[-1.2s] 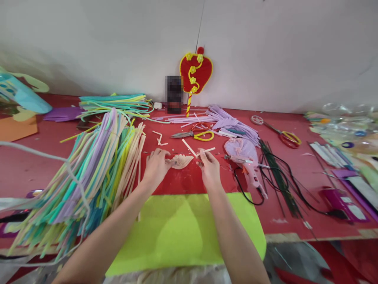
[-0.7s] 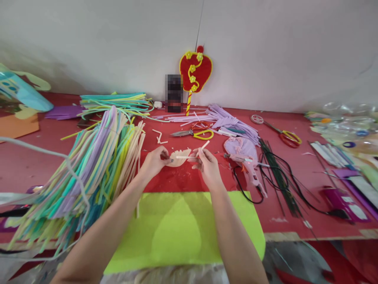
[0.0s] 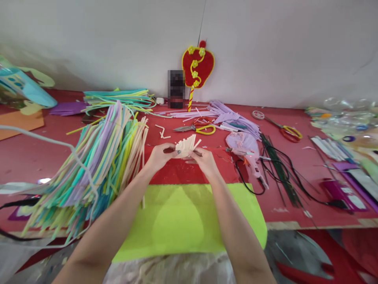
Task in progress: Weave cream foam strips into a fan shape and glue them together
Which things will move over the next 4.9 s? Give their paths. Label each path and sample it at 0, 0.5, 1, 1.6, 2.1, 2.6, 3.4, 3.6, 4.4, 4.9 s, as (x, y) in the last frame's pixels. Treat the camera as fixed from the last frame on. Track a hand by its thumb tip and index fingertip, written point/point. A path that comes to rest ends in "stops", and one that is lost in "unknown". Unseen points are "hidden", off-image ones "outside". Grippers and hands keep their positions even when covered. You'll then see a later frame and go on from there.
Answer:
cream woven fan piece: (185, 148) (185, 151) (188, 141) (186, 142) (186, 142) (186, 143) (194, 139) (192, 139) (184, 143) (182, 143)
left hand: (178, 152)/(177, 150) (178, 153)/(177, 152) (184, 153)/(183, 152) (182, 151)/(181, 148) (184, 155)/(185, 153) (182, 153)/(184, 154) (178, 147)/(176, 144) (176, 145)/(177, 145) stops
right hand: (188, 152)/(187, 151) (187, 155)/(185, 154) (193, 146)/(191, 148) (189, 147)/(188, 150) (189, 149)/(187, 151) (188, 149)/(187, 152) (195, 146)/(195, 148) (193, 147)/(192, 148) (187, 149)/(185, 151) (196, 145)/(195, 153)

